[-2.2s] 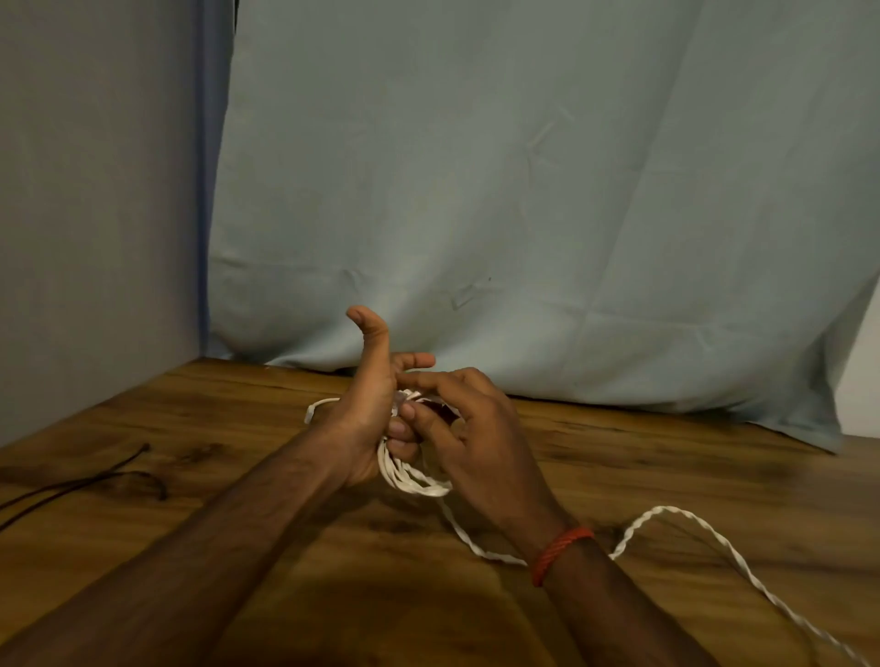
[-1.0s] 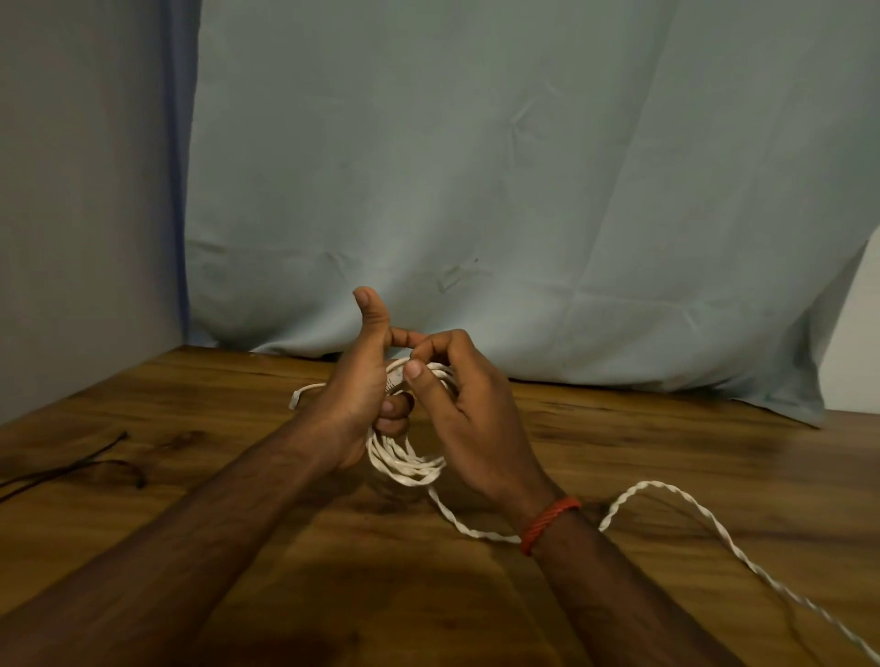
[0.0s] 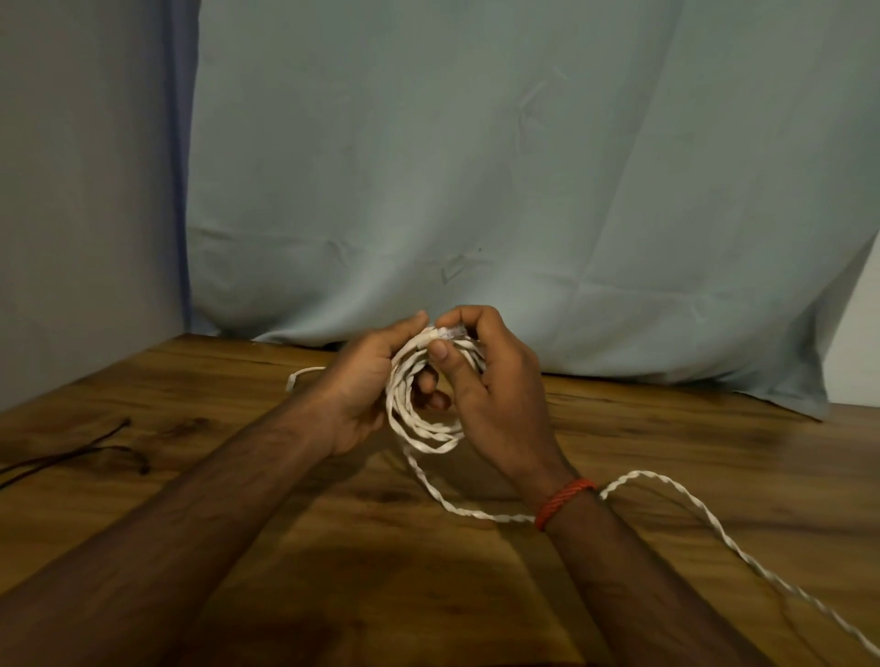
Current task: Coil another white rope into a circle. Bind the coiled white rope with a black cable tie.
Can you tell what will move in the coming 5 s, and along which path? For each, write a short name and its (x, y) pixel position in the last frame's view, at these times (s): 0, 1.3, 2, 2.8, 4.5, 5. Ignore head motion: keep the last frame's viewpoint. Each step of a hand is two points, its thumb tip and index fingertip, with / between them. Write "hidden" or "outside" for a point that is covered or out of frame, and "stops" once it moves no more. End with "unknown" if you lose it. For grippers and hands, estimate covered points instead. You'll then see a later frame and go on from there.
white twisted rope: (430, 391) (437, 376) (446, 375) (444, 384) (371, 273) (351, 242)
left hand: (429, 317)/(462, 355) (425, 316)/(420, 346) (441, 316)/(453, 367) (448, 318)/(445, 365) (314, 221)/(338, 249) (289, 195)/(317, 223)
right hand: (436, 337)/(439, 328) (448, 322)/(446, 312) (469, 329)/(451, 314) (466, 339)/(445, 315) (361, 414)/(377, 430) unknown

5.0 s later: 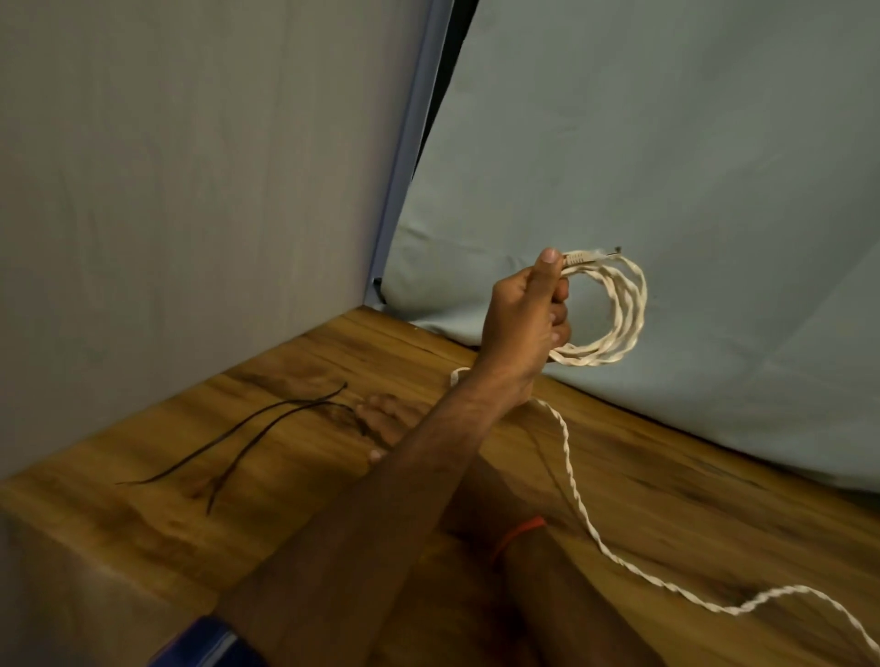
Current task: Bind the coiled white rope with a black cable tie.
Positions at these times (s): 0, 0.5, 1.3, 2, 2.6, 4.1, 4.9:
white twisted rope: (595, 307) (580, 329) (554, 334) (491, 316) (521, 335) (568, 370) (562, 368)
black cable tie: (264, 430) (422, 567) (444, 470) (582, 426) (546, 428) (533, 375) (529, 389)
left hand: (548, 253)/(570, 285) (543, 278)/(558, 307) (522, 284)/(540, 312) (465, 267)/(481, 287) (508, 283)/(509, 308) (548, 323)/(553, 314) (545, 324)/(556, 328)

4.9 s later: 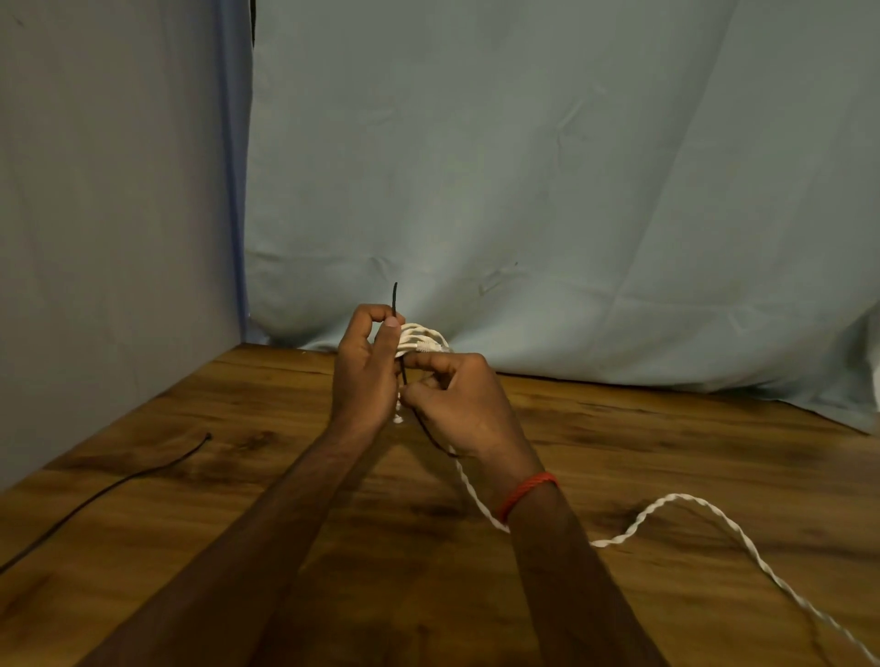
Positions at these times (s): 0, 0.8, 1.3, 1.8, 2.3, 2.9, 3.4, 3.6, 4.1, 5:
white twisted rope: (415, 358) (388, 367) (379, 367) (404, 377) (426, 392) (430, 390) (432, 393) (434, 401) (434, 405) (449, 430)
black cable tie: (406, 385) (391, 349) (384, 348) (417, 381) (438, 408) (443, 407) (443, 409) (458, 401) (455, 386) (469, 370)
left hand: (388, 318)/(399, 320) (353, 312)/(363, 315) (347, 313)/(356, 316) (387, 318)/(395, 323) (426, 339)/(431, 345) (432, 341)/(436, 343) (438, 341)/(443, 343) (440, 340)/(447, 347) (447, 349)/(453, 347) (467, 374)/(470, 375)
right hand: (407, 390)/(397, 358) (468, 333)/(472, 330) (487, 318)/(502, 343) (489, 320)/(503, 308) (464, 329)/(467, 315) (463, 328)/(466, 317) (462, 330)/(458, 321) (461, 333)/(459, 327) (467, 326)/(465, 331) (538, 301)/(532, 301)

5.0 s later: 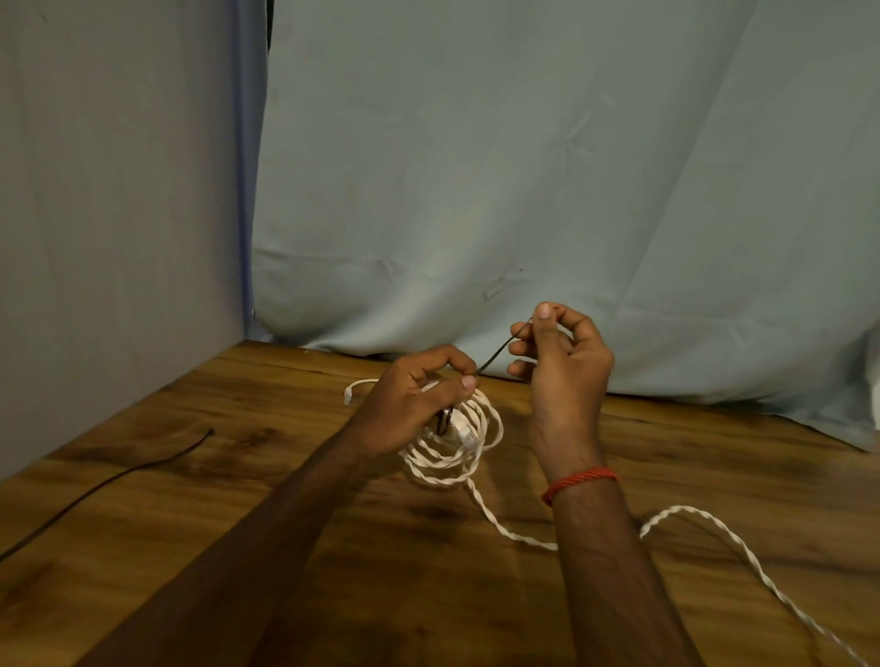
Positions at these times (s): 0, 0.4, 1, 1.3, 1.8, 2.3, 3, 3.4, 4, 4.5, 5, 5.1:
white twisted rope: (452, 433) (444, 427) (443, 424) (443, 418) (443, 419) (439, 414) (443, 420) (444, 408) (443, 407) (447, 406) (465, 416) (466, 422)
black cable tie: (474, 374) (464, 357) (464, 354) (463, 351) (474, 355) (459, 356) (456, 356) (463, 347) (455, 345) (467, 348) (525, 328) (529, 329)
left hand: (471, 378)/(475, 380) (460, 362)/(465, 366) (468, 362)/(477, 355) (472, 371)/(477, 354) (488, 396)/(477, 366) (475, 404)/(462, 356) (473, 372)/(453, 345) (466, 359)/(455, 342) (458, 356)/(461, 349) (459, 355)/(460, 358) (474, 366)/(466, 375) (477, 369)/(469, 378)
right hand: (544, 308)/(538, 308) (470, 339)/(470, 330) (474, 324)/(474, 336) (476, 328)/(473, 340) (495, 323)/(490, 333) (474, 333)/(472, 344) (468, 337)/(468, 345) (474, 328)/(475, 338) (459, 338)/(460, 346) (477, 325)/(479, 340) (558, 298)/(552, 314) (560, 300)/(555, 317)

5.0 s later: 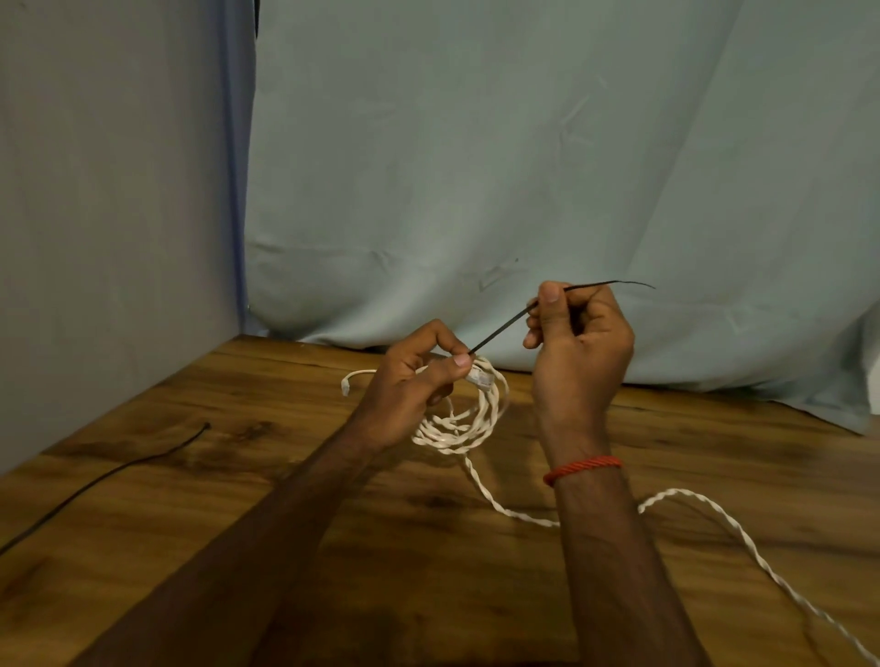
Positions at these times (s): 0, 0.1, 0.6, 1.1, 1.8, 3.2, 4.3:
white twisted rope: (461, 406) (461, 412) (450, 422) (465, 436) (464, 438) (450, 385) (422, 348)
black cable tie: (520, 316) (523, 317) (513, 322) (522, 343) (537, 336) (492, 342) (415, 349)
left hand: (469, 355)/(461, 364) (472, 358)/(463, 367) (460, 369)/(440, 380) (484, 385)/(461, 396) (481, 384)/(468, 396) (427, 332)/(419, 360) (406, 307)/(406, 334)
right hand: (552, 285)/(546, 301) (554, 288)/(549, 305) (544, 293)/(537, 308) (543, 318)/(538, 332) (568, 307)/(563, 319) (483, 326)/(481, 338) (419, 356)/(413, 359)

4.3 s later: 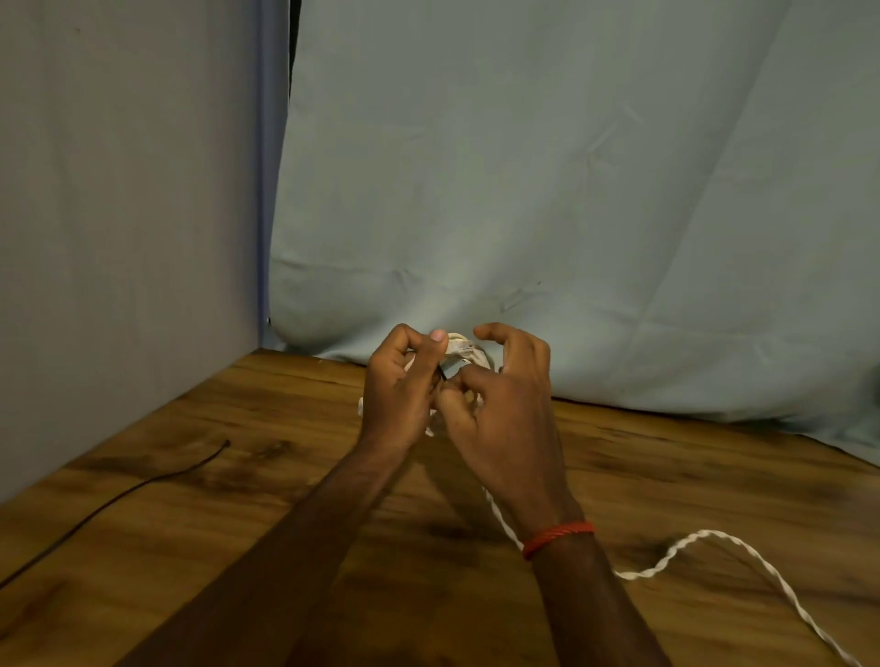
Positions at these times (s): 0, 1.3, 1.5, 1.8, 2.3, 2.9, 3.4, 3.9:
white twisted rope: (451, 374) (490, 438) (486, 442) (484, 443) (482, 434) (493, 437) (473, 425) (451, 398)
black cable tie: (444, 374) (510, 347) (506, 350) (509, 353) (513, 351) (499, 402) (472, 380) (444, 388)
left hand: (436, 332)/(436, 358) (507, 381)/(484, 400) (502, 383)/(483, 407) (501, 383)/(478, 409) (508, 388)/(494, 361) (507, 404)/(512, 390) (481, 380)/(472, 393) (427, 352)/(424, 376)
right hand: (449, 382)/(442, 384) (503, 352)/(541, 345) (500, 360)/(536, 361) (502, 364)/(535, 371) (504, 356)/(528, 357) (493, 384)/(488, 378) (490, 355)/(474, 375) (471, 363)/(473, 376)

